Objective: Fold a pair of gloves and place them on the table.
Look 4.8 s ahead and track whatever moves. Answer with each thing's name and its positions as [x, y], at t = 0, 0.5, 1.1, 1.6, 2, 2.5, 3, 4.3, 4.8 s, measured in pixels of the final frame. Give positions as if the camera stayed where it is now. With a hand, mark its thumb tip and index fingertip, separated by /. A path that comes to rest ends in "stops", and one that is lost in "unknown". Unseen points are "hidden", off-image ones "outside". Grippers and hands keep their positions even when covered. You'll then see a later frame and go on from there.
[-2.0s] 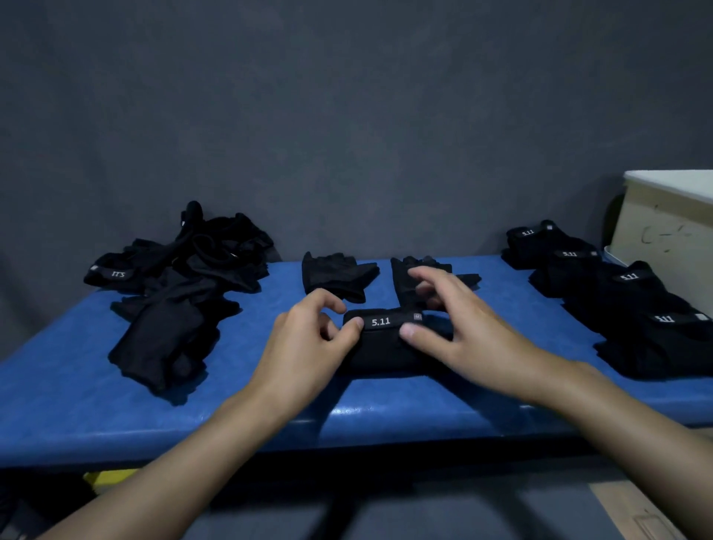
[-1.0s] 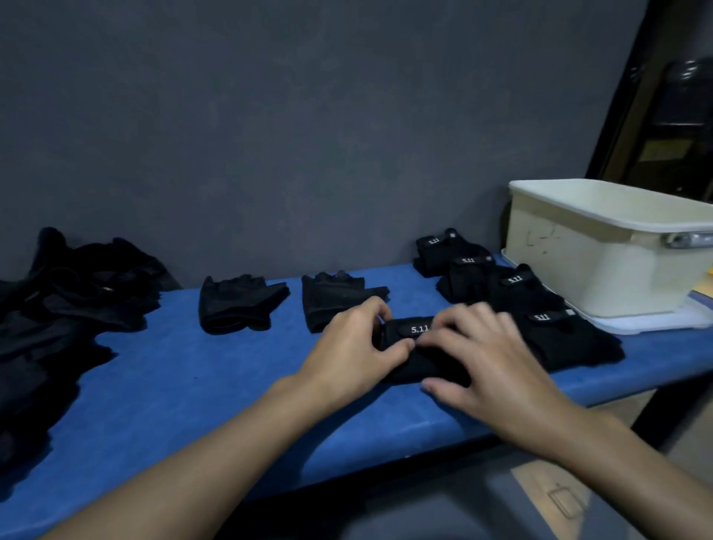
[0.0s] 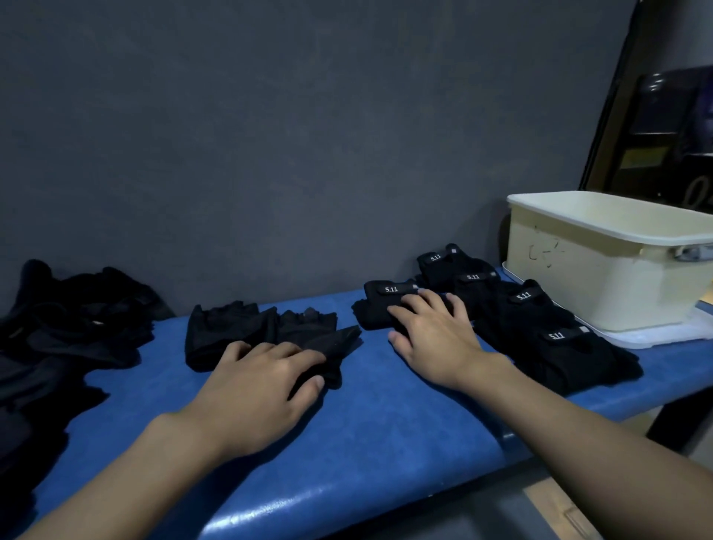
folded pair of black gloves: [390, 305] [381, 287] stops
black fingerless glove: [316, 343] [309, 342] [293, 355] [269, 360] [267, 377] stops
black fingerless glove: [225, 332] [225, 332] [225, 332] [182, 351] [144, 344] stops
black fingerless glove: [28, 445] [28, 445] [28, 445] [28, 445] [9, 453] [22, 377] [118, 353] [321, 336] [314, 307]
left hand: [324, 371]/[327, 349] [324, 374]/[324, 350] [246, 364]/[244, 338] [203, 372]/[208, 347] outside/[7, 380] outside [62, 322]/[67, 297] [279, 291]/[281, 298] [269, 292]/[260, 270]
right hand: [389, 327]/[389, 301] [378, 312]/[380, 288] [326, 342]/[314, 315] [268, 388]/[259, 357] [65, 449]/[56, 402] [8, 405]/[53, 317] [115, 342]/[121, 298] [319, 297]/[327, 268] [321, 278]/[327, 288]

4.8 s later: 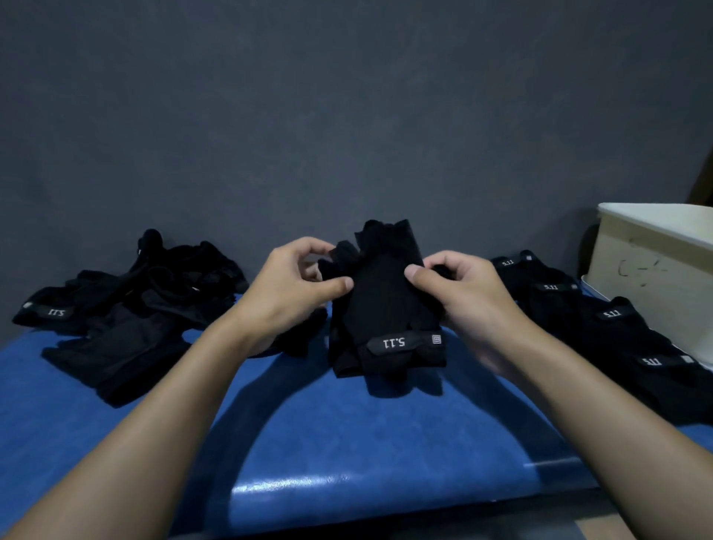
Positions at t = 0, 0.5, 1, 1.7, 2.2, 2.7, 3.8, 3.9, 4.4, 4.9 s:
black fingerless glove: [359, 357] [359, 357] [359, 357] [359, 357] [359, 357] [359, 357] [368, 352] [369, 348] [385, 349] [375, 344]
black fingerless glove: [384, 298] [368, 313] [369, 320] [376, 321] [376, 326] [368, 335] [366, 328] [366, 325] [382, 338] [373, 335]
left hand: [353, 279]/[345, 257] [344, 285]/[332, 267] [347, 305]/[342, 283] [359, 343]/[365, 320] [360, 310]/[362, 312] [358, 350]/[356, 323] [352, 368]/[366, 338] [355, 360]/[368, 337] [362, 336]/[363, 325] [359, 333]/[352, 294]
right hand: [404, 271]/[408, 281] [385, 296]/[406, 306] [392, 300]/[398, 286] [416, 308]/[413, 311] [396, 308]/[395, 297] [380, 348]/[380, 318] [393, 358]/[373, 350] [396, 345]/[379, 341] [405, 317]/[403, 286] [395, 322]/[399, 293]

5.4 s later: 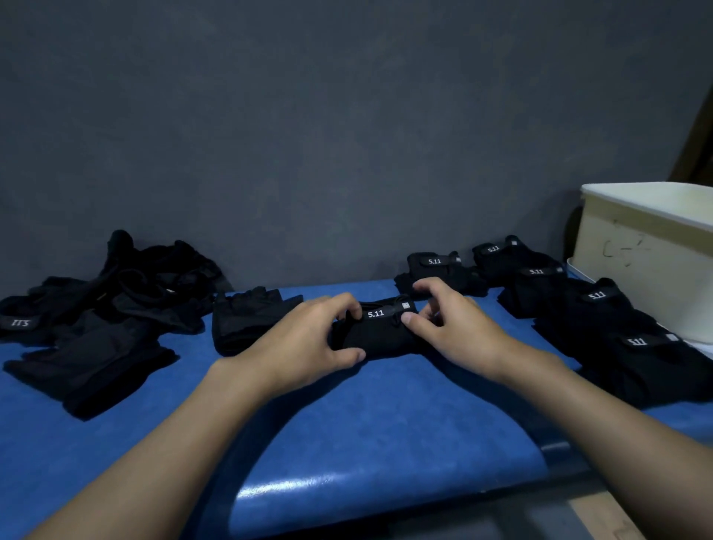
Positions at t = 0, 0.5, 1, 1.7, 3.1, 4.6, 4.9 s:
black fingerless glove: [381, 334] [445, 319] [448, 308] [468, 305] stops
black fingerless glove: [250, 317] [250, 317] [250, 317] [250, 317] [272, 329] [291, 302] [292, 299]
black fingerless glove: [380, 325] [443, 312] [446, 302] [466, 301] stops
black fingerless glove: [91, 365] [91, 365] [91, 365] [91, 365] [207, 395] [220, 384] [220, 384]
left hand: [368, 352]/[360, 319] [439, 336]/[430, 307] [445, 321]/[436, 295] [355, 317]/[351, 294] [194, 387]/[199, 374] [180, 297]/[175, 269] [176, 290]/[156, 272]
right hand: [401, 313]/[410, 284] [467, 353]/[470, 315] [464, 340]/[469, 307] [387, 327]/[388, 298] [288, 368]/[275, 338] [258, 346]/[258, 313] [248, 338]/[250, 306]

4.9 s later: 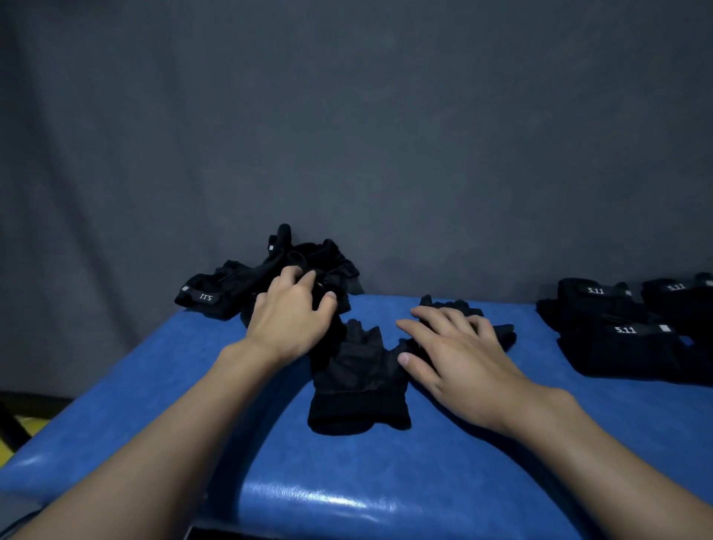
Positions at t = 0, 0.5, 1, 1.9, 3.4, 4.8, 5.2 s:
black fingerless glove: [462, 318] [474, 338] [474, 338] [474, 338] [474, 338] [504, 395] [496, 391]
black fingerless glove: [312, 276] [314, 262] [319, 287] [330, 263] [460, 327] [477, 321] [473, 333]
left hand: [330, 289]/[310, 269] [311, 272]/[309, 246] [305, 303]/[289, 274] [324, 274]/[299, 220] [442, 320]/[431, 285] [441, 313]/[456, 303] [452, 333]/[441, 297]
right hand: [400, 348]/[396, 315] [384, 324]/[379, 288] [346, 309]/[341, 286] [357, 256]/[348, 239] [474, 328]/[480, 311] [505, 337]/[497, 281] [487, 349]/[495, 302]

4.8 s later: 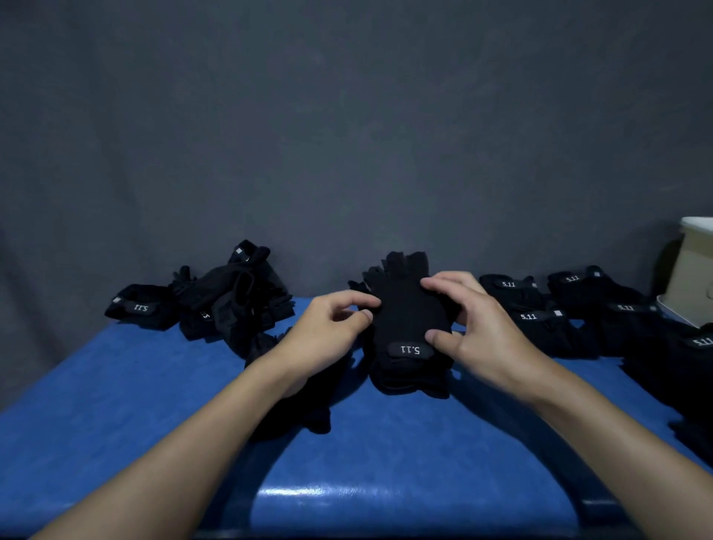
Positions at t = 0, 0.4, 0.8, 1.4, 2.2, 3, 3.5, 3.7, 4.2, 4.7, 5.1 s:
black fingerless glove: [409, 376] [407, 374] [407, 371] [403, 357] [410, 358] [404, 354] [413, 360] [409, 354] [406, 350] [428, 364] [524, 389]
black fingerless glove: [401, 315] [400, 326] [403, 343] [397, 342] [402, 342] [398, 341] [409, 350] [406, 344] [404, 340] [424, 355] [519, 381]
left hand: [370, 310]/[383, 301] [380, 328]/[372, 295] [372, 320]/[369, 315] [396, 372]/[404, 351] [393, 358]/[407, 337] [396, 375]/[406, 343] [410, 365]/[404, 331] [398, 345]/[390, 321] [396, 337]/[382, 306] [413, 369]/[401, 341] [513, 406]/[507, 352]
right hand: [425, 328]/[417, 279] [412, 340]/[420, 298] [429, 333]/[429, 309] [435, 375]/[427, 374] [469, 333]/[454, 341] [436, 397]/[409, 355] [435, 335]/[422, 310] [431, 329]/[430, 295] [426, 325]/[433, 305] [436, 387]/[436, 317] [546, 411]/[539, 333]

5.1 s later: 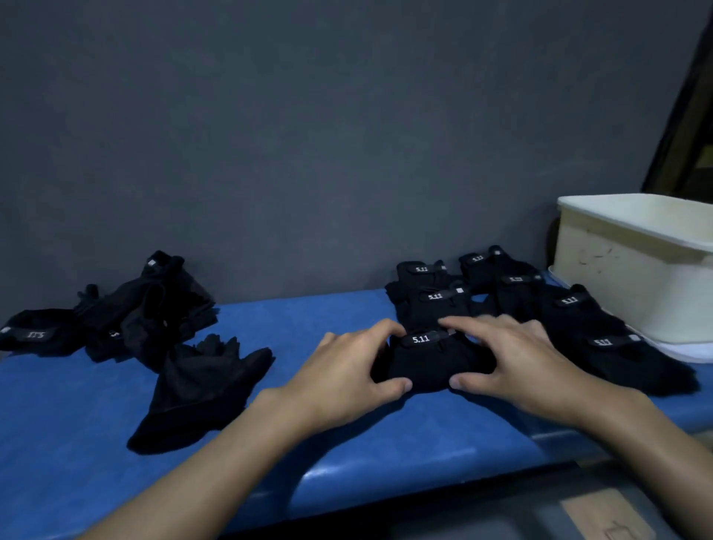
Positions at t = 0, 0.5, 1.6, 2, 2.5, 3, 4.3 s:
black fingerless glove: [431, 362] [457, 346] [469, 338] stops
black fingerless glove: [198, 392] [198, 392] [198, 392] [203, 398] [222, 378] [215, 375] [203, 396]
black fingerless glove: [430, 355] [457, 339] [468, 333] stops
black fingerless glove: [150, 332] [150, 332] [150, 332] [150, 332] [150, 332] [155, 314] [264, 323]
left hand: [412, 377]/[407, 330] [452, 354]/[442, 312] [378, 335]/[370, 299] [212, 370]/[215, 349] [212, 366]/[220, 352] [162, 317]/[159, 309] [230, 295]/[222, 249]
right hand: [442, 377]/[435, 309] [481, 355]/[479, 312] [402, 332]/[404, 279] [243, 369]/[250, 328] [245, 361]/[257, 360] [243, 357]/[255, 358] [266, 295]/[283, 289]

